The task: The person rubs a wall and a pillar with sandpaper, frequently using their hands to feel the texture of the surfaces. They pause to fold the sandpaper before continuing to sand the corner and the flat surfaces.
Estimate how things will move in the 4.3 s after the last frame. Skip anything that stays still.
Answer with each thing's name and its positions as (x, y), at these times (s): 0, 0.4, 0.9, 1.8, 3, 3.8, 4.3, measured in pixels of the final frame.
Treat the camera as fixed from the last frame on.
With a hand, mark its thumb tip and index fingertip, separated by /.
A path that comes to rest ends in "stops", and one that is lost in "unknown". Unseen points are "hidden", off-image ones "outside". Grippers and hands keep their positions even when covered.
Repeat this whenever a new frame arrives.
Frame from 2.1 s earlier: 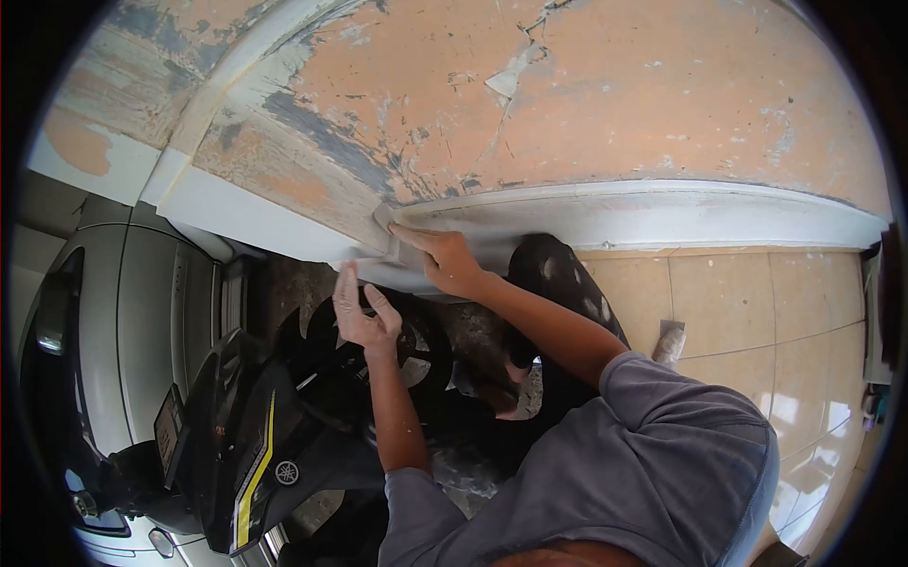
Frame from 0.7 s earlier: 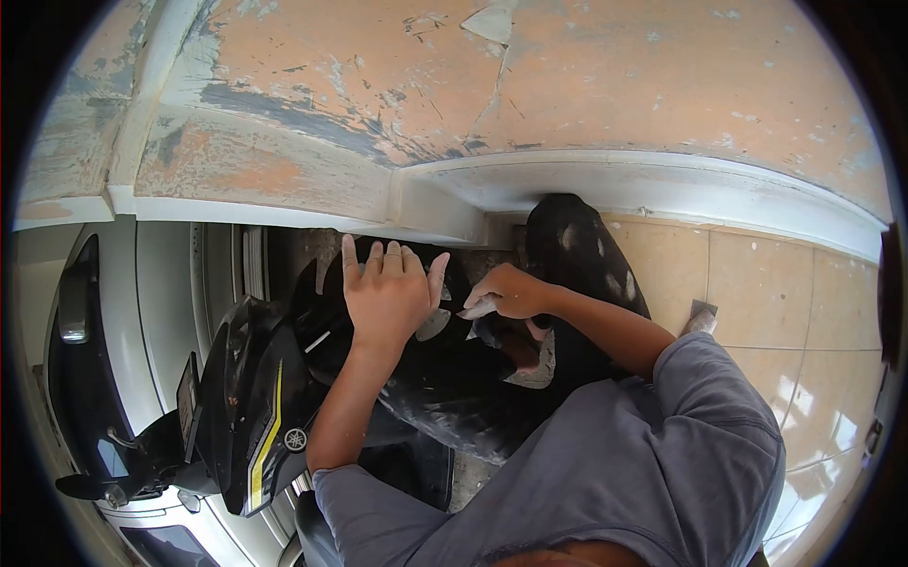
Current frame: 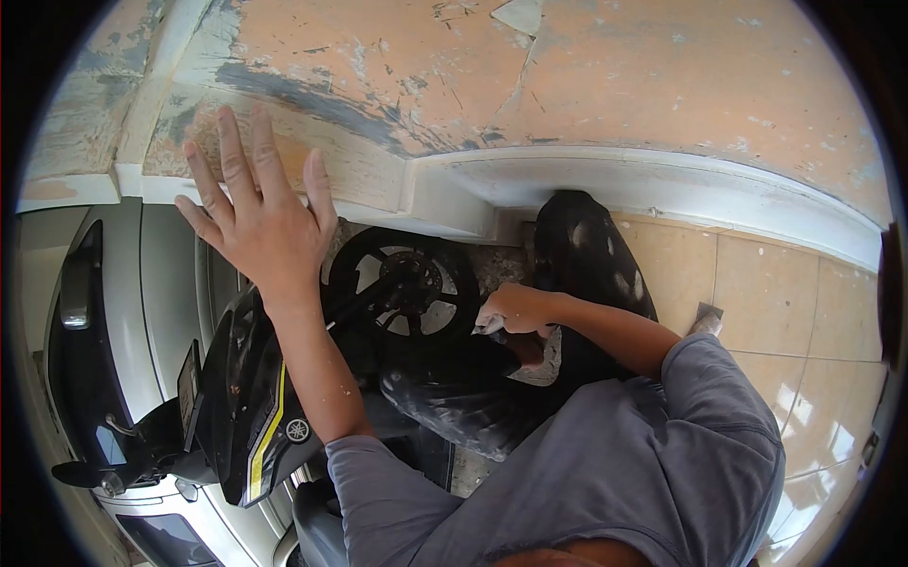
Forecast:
folded dusty sandpaper: (487, 325) (490, 325) (493, 320) (490, 327) (488, 324) (482, 298) (467, 281)
left hand: (349, 157)/(287, 109) (462, 262)/(446, 206) (329, 184)/(247, 206) (144, 256)/(161, 210) (474, 304)/(441, 262) (477, 294)/(469, 264) (452, 273)/(468, 274)
right hand: (510, 322)/(484, 322) (520, 324)/(491, 325) (521, 319)/(492, 320) (512, 323)/(482, 323) (508, 322)/(483, 319) (484, 285)/(464, 285) (478, 266)/(461, 256)

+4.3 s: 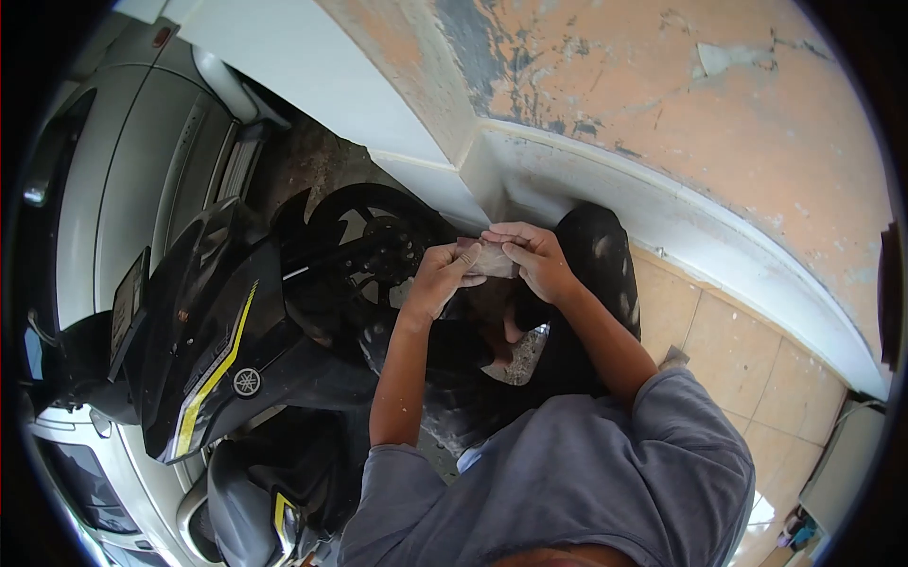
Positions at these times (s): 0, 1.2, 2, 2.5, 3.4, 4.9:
folded dusty sandpaper: (487, 259) (317, 70) (308, 103) (313, 110) (373, 117) (360, 138)
left hand: (476, 246)/(487, 253) (359, 97)/(320, 73) (338, 107)/(302, 85) (342, 113)/(310, 93) (405, 135)/(382, 104) (380, 153)/(352, 128)
right hand: (502, 248)/(487, 233) (572, 245)/(558, 234) (641, 288)/(627, 283) (633, 291)/(618, 288) (637, 279)/(622, 276) (629, 276)/(615, 274)

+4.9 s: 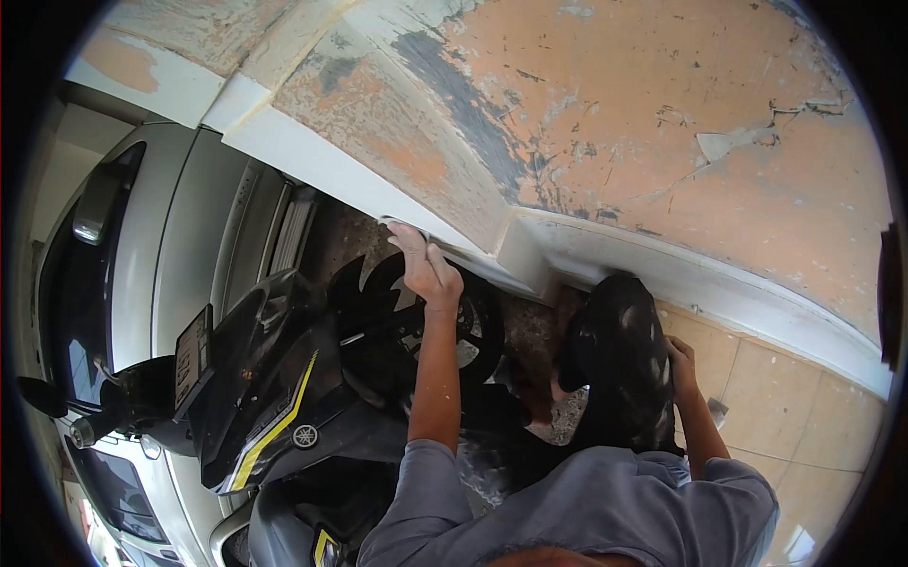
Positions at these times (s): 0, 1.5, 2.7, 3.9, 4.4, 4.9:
folded dusty sandpaper: (404, 228) (250, 117) (349, 201) (330, 166) (384, 206) (361, 209)
left hand: (424, 242)/(396, 218) (308, 154)/(267, 129) (383, 217)/(342, 200) (375, 193)/(339, 160) (410, 223)/(387, 200) (391, 225)/(362, 204)

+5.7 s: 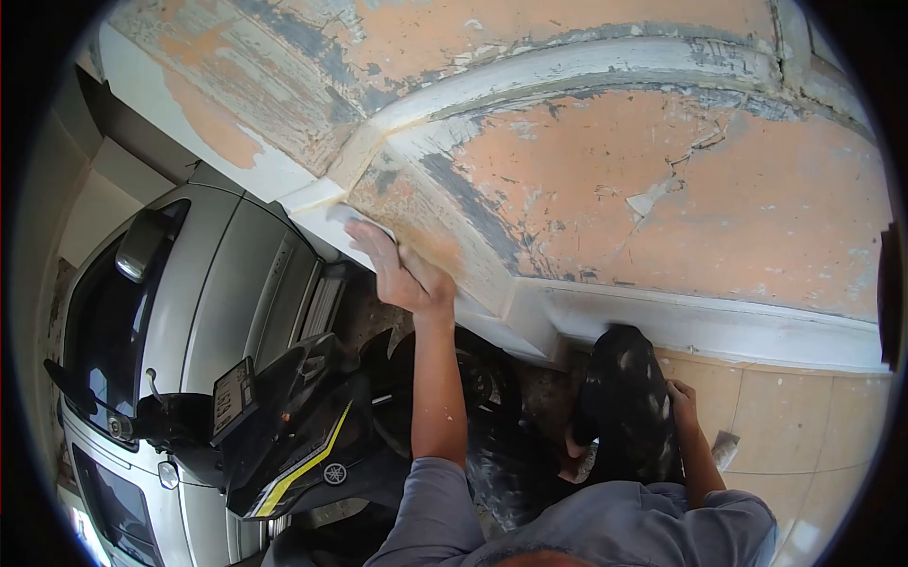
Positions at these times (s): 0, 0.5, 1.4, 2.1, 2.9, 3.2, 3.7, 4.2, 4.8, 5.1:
folded dusty sandpaper: (355, 220) (342, 226) (447, 310) (568, 380) (478, 293) (430, 243) (416, 236) (430, 262) (391, 221) (441, 292)
left hand: (401, 240)/(362, 218) (390, 254)/(358, 234) (462, 314)/(449, 303) (553, 371)/(556, 364) (481, 293)/(466, 266) (356, 203)/(338, 158) (334, 228)/(338, 194) (323, 239)/(333, 196) (315, 268)/(338, 199) (317, 275)/(334, 194)
right hand: (669, 381)/(659, 381) (667, 383)/(657, 382) (665, 380)/(655, 381) (587, 368)/(579, 332) (502, 315)/(488, 284) (464, 270)/(439, 242) (443, 278)/(433, 241) (455, 292)/(441, 257) (415, 257)/(400, 219) (458, 303)/(438, 278)

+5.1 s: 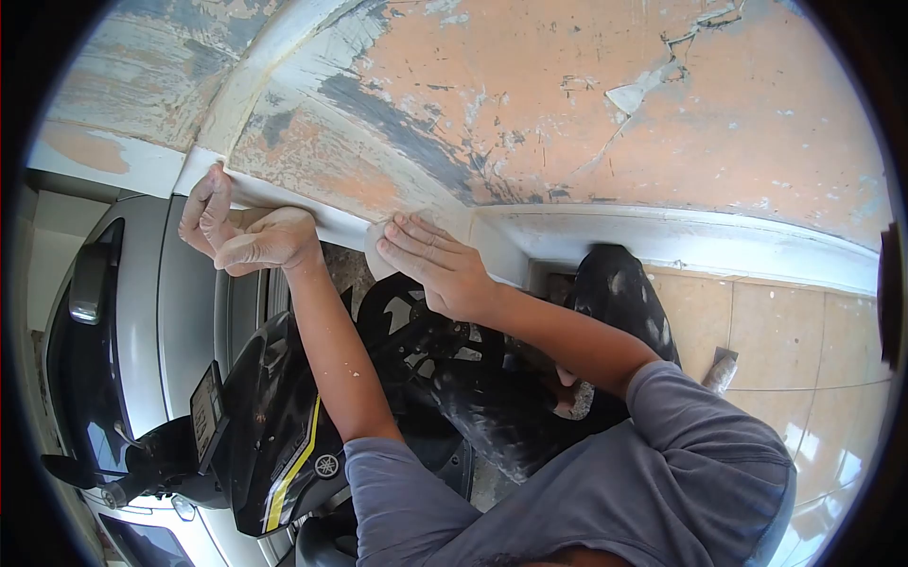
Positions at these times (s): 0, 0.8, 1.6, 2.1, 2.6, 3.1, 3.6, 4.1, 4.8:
folded dusty sandpaper: (382, 247) (302, 176) (284, 142) (344, 176) (444, 228) (449, 222) (673, 70) (720, 224) (724, 362)
left hand: (216, 274)/(222, 165) (222, 264)/(226, 166) (219, 251)/(226, 159) (216, 245)/(230, 160) (217, 238)/(230, 159) (227, 195)/(217, 163) (440, 221)/(374, 223) (274, 164)/(211, 176) (277, 152)/(201, 188)
right hand: (406, 254)/(374, 231) (353, 201)/(315, 167) (336, 174)/(298, 135) (393, 210)/(356, 178) (462, 248)/(438, 221) (459, 243)/(433, 215) (711, 91)/outside (745, 235)/(732, 195) (712, 371)/(738, 371)

